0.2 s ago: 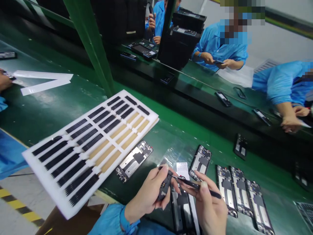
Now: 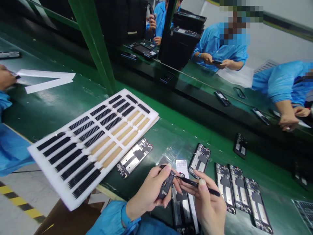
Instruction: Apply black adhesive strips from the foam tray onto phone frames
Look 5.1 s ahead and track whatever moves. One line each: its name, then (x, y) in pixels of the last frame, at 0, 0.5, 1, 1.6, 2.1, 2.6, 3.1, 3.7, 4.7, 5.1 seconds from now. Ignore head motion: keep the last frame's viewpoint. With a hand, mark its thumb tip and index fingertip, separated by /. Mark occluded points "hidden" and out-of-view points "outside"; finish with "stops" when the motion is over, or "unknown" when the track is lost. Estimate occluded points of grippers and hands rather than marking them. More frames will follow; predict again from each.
black tweezers: (196, 185) (200, 190) (204, 200) (204, 201) (205, 204) (234, 175) (203, 155) (202, 153) (223, 187) (232, 205)
bunch of small black plastic parts: (166, 185) (168, 189) (169, 188) (170, 186) (170, 188) (168, 177) (182, 159) (183, 158) (189, 179) (193, 190)
left hand: (170, 164)/(178, 173) (174, 168)/(181, 180) (179, 185)/(183, 182) (182, 186)/(184, 183) (181, 187)/(185, 186) (173, 177)/(174, 169) (174, 159)/(184, 149) (176, 158)/(184, 149) (196, 167)/(200, 173) (201, 195)/(207, 187)
right hand: (198, 183)/(192, 174) (204, 187)/(195, 184) (207, 197)/(198, 197) (206, 198)/(199, 197) (206, 203)/(200, 201) (236, 173)/(227, 171) (207, 151)/(201, 153) (204, 150)/(198, 151) (227, 184)/(213, 181) (236, 203)/(219, 198)

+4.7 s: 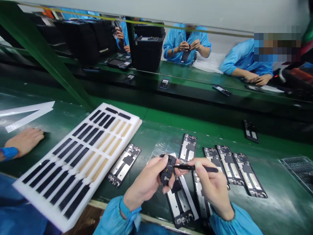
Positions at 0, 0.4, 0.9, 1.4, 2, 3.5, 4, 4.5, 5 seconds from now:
black tweezers: (195, 168) (200, 181) (187, 161) (190, 161) (189, 168) (192, 164) (190, 163) (189, 163) (193, 165)
bunch of small black plastic parts: (167, 170) (168, 178) (161, 165) hidden hidden hidden hidden hidden hidden
left hand: (169, 157)/(178, 161) (174, 180)/(181, 172) (150, 172)/(161, 158) (164, 170)/(175, 162) (163, 172)/(174, 162) (160, 173)/(175, 162) stops
right hand: (196, 164)/(187, 166) (202, 178)/(191, 179) (188, 156)/(184, 158) (192, 157)/(188, 160) (188, 166)/(183, 165) (192, 160)/(187, 162) (190, 160)/(186, 162) (187, 160)/(184, 162) (194, 161)/(188, 159)

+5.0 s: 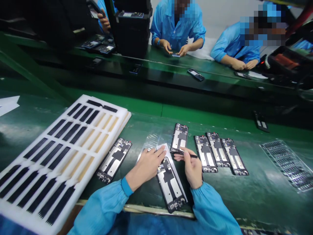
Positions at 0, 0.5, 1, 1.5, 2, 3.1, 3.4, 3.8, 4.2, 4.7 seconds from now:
black tweezers: (185, 154) (176, 167) (172, 168) (172, 168) (171, 168) (176, 167) (215, 187) (220, 227) (201, 205) (183, 185)
bunch of small black plastic parts: hidden hidden hidden hidden hidden hidden (159, 190) (182, 223) (181, 221) (142, 189)
left hand: (153, 163)/(166, 153) (142, 180)/(152, 165) (142, 185)/(154, 167) (141, 185)/(154, 167) (141, 187)/(154, 167) (145, 183)/(153, 168) (155, 197)/(160, 183) (174, 210)/(182, 200) (172, 209)/(180, 199) (147, 183)/(146, 169)
right hand: (185, 151)/(179, 149) (175, 164)/(170, 175) (171, 166)/(167, 178) (171, 166)/(167, 174) (170, 167)/(165, 167) (176, 162)/(172, 172) (217, 175)/(206, 167) (211, 219)/(199, 209) (192, 222)/(181, 196) (180, 184)/(182, 183)

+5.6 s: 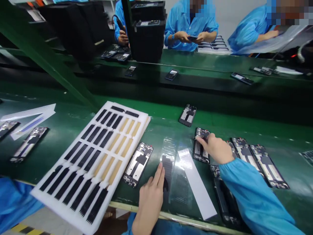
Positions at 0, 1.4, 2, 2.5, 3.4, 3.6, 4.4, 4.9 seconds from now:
black tweezers: hidden (205, 182) (182, 156) (182, 160) (188, 174) (189, 174) (211, 147) (200, 139)
bunch of small black plastic parts: (165, 185) (166, 182) (166, 175) (166, 172) (164, 179) (164, 180) (157, 161) (184, 147)
black and silver phone frame: (202, 145) (197, 190) (197, 194) stops
left hand: (152, 188)/(163, 169) (157, 186)/(164, 169) (156, 179)/(164, 162) (162, 175)/(165, 161) (158, 165)/(170, 169) (159, 165)/(170, 169) (163, 158)/(163, 157) (174, 148)/(184, 138)
right hand: (197, 137)/(207, 139) (206, 181)/(208, 189) (185, 150)/(178, 154) (182, 156)/(175, 156) (188, 169)/(180, 168) (189, 170)/(180, 169) (211, 142)/(202, 144) (202, 135)/(196, 137)

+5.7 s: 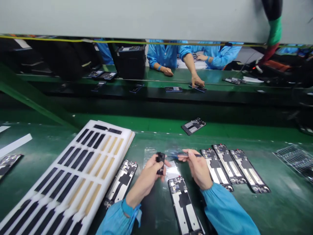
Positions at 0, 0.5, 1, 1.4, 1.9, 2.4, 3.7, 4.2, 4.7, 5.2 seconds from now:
black tweezers: (187, 155) (191, 173) (196, 181) (192, 170) (191, 170) (188, 164) (188, 180) (187, 181) (189, 183) (192, 181)
bunch of small black plastic parts: (160, 164) (165, 176) (166, 181) (166, 180) hidden hidden (144, 197) (146, 199) (146, 203) (167, 214)
left hand: (164, 160)/(167, 160) (170, 176)/(174, 175) (169, 179)/(175, 178) (151, 188)/(166, 173) (161, 185)/(174, 171) (162, 185)/(174, 171) (151, 198)/(151, 191) (151, 201)/(152, 193) (151, 206)/(153, 197) (168, 219)/(172, 209)
right hand: (189, 151)/(182, 151) (190, 169)/(182, 168) (201, 174)/(191, 171) (191, 166)/(187, 170) (190, 168)/(185, 168) (186, 163)/(182, 167) (185, 177)/(178, 177) (186, 178)/(180, 182) (187, 182)/(181, 184) (190, 178)/(184, 175)

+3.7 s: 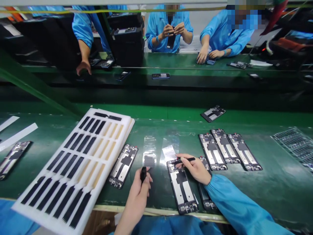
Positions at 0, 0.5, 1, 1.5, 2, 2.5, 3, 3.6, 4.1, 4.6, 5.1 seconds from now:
black tweezers: (183, 161) (183, 161) (184, 163) (187, 161) (245, 219) (207, 234) (197, 208) (188, 184) (184, 168) (179, 149) (158, 154)
bunch of small black plastic parts: (143, 174) (145, 175) (145, 179) (164, 187) (193, 221) hidden hidden (146, 183) (163, 176) (146, 172) (142, 170)
black and silver phone frame: (182, 186) (182, 186) (182, 186) (182, 186) (182, 186) (182, 186) (182, 186) (181, 181) (185, 146) (189, 112) (189, 112)
left hand: (149, 174)/(149, 170) (149, 177)/(151, 171) (149, 181)/(152, 175) (164, 191)/(169, 183) (186, 214)/(195, 203) (181, 209)/(195, 202) (177, 202)/(191, 187) (150, 179)/(151, 175) (163, 175)/(166, 172) (141, 172)/(146, 160) (141, 172)/(147, 160)
right hand: (181, 158)/(174, 158) (181, 159)/(176, 162) (183, 162)/(177, 164) (186, 158)/(180, 156) (232, 213)/(218, 209) outside/(196, 204) (201, 229)/(191, 202) (192, 185)/(190, 185) unknown

